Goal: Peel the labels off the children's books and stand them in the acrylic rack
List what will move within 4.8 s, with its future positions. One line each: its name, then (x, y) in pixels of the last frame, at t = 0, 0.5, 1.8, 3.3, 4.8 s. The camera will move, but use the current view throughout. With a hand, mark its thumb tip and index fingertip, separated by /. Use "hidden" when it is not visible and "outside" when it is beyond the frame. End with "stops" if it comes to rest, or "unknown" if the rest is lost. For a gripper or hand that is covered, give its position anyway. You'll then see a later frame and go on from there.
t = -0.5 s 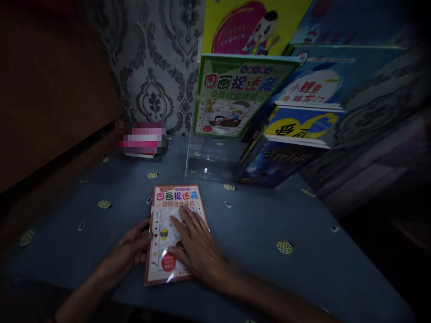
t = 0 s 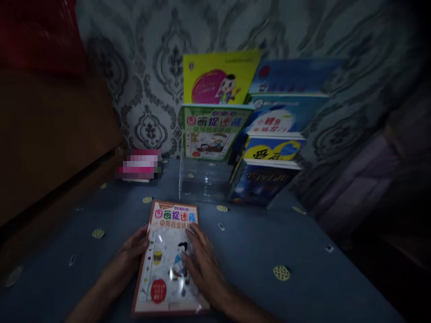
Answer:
orange-bordered picture book: (172, 254) (183, 247) (217, 95) (210, 131) (209, 131)
left hand: (156, 239)/(153, 227) (156, 230)/(156, 211) (185, 100)/(188, 93) (183, 130)/(185, 126) (185, 132)/(185, 132)
right hand: (186, 253)/(185, 230) (216, 234)/(201, 234) (248, 112)/(239, 110) (236, 132)/(231, 130) (221, 139)/(219, 132)

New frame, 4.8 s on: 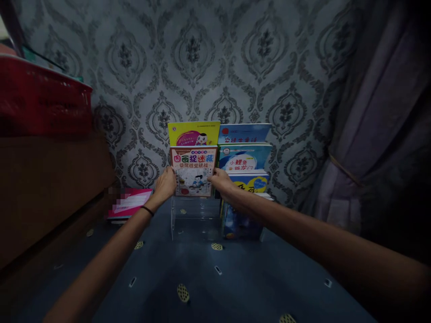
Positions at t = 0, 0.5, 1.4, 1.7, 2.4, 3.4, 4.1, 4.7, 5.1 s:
pink picture book with tiger and fox: (131, 203) (131, 203) (131, 203) (131, 203) (131, 203) (131, 203) (135, 201) (140, 285) (164, 316)
left hand: (173, 174)/(174, 174) (175, 173)/(174, 172) (174, 178)/(173, 172) (178, 179)/(187, 171) (178, 187)/(187, 176) (145, 232)/(147, 222) (129, 215)/(131, 209) (163, 278)/(165, 261) (152, 274)/(153, 264)
right hand: (204, 178)/(202, 172) (196, 186)/(195, 172) (196, 191)/(197, 173) (197, 192)/(197, 173) (212, 223)/(205, 206) (215, 304)/(210, 286) (175, 278)/(164, 279) (181, 262)/(174, 249) (187, 285)/(184, 257)

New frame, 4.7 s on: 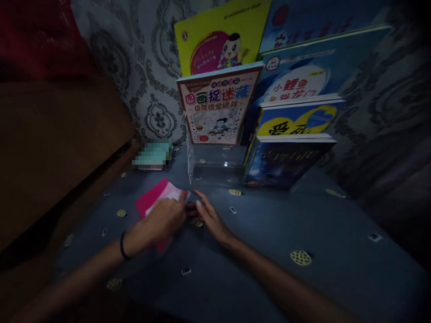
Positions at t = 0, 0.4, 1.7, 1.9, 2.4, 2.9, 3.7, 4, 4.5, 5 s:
pink picture book with tiger and fox: (162, 211) (183, 232) (188, 226) (187, 225) (187, 226) (186, 219) (183, 227) (187, 238) stops
left hand: (181, 209)/(184, 198) (173, 205)/(174, 199) (170, 210)/(175, 201) (164, 221)/(164, 209) (174, 253)/(177, 227) (169, 235)/(168, 236) (157, 214)/(163, 220) (159, 231)/(154, 245) (164, 215)/(167, 206) (165, 215)/(167, 207)
right hand: (197, 200)/(192, 189) (203, 216)/(201, 197) (205, 219)/(204, 201) (205, 220)/(205, 202) (205, 220)/(205, 203) (210, 217)/(205, 211) (204, 219)/(203, 218) (198, 220)/(207, 226) (195, 219)/(193, 217) (194, 212)/(192, 199)

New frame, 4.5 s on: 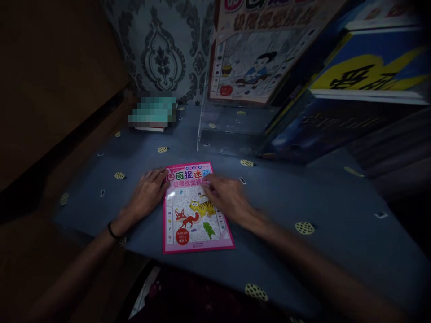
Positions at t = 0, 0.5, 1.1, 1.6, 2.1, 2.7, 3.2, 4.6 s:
pink picture book with tiger and fox: (193, 205) (194, 207) (194, 206) (195, 207) (192, 204) (183, 197) (182, 197) (170, 194)
left hand: (168, 181)/(170, 173) (169, 182)/(170, 173) (173, 174)/(175, 168) (191, 171)/(200, 167) (197, 171)/(206, 165) (196, 174)/(208, 171) (214, 178)/(205, 170) (201, 180)/(199, 178)
right hand: (202, 187)/(200, 185) (200, 180)/(198, 166) (207, 179)/(201, 166) (215, 174)/(204, 167) (221, 181)/(208, 175) (217, 230)/(201, 225) (223, 173)/(213, 170) (220, 175)/(208, 176)

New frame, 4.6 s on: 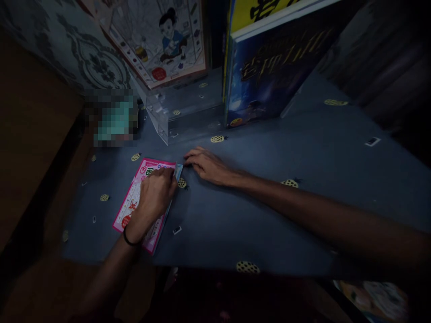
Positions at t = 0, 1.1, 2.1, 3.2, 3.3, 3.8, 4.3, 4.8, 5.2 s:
left hand: (173, 176)/(174, 175) (172, 184)/(173, 183) (169, 184)/(172, 181) (167, 182)/(170, 184) stops
right hand: (192, 164)/(182, 169) (189, 171)/(177, 176) (187, 173)/(177, 176) (188, 175)/(179, 179) (187, 175)/(179, 179) (187, 175)/(179, 179) (188, 172)/(179, 178) stops

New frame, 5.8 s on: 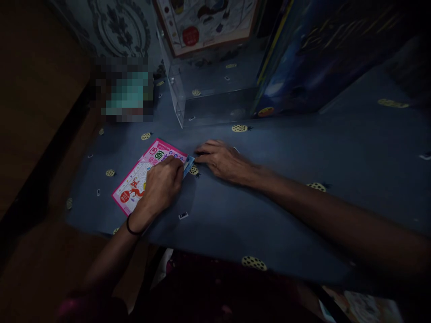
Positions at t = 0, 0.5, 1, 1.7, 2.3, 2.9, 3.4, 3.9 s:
left hand: (181, 167)/(183, 172) (182, 167)/(182, 172) (182, 167)/(183, 172) (166, 166)/(167, 164) (148, 177)/(149, 173) (171, 222)/(168, 196) (160, 216)/(165, 206) (160, 216)/(160, 220)
right hand: (201, 160)/(190, 164) (202, 161)/(189, 165) (200, 161)/(189, 166) (201, 165)/(190, 167) (197, 158)/(187, 155) (185, 145)/(180, 144) unknown

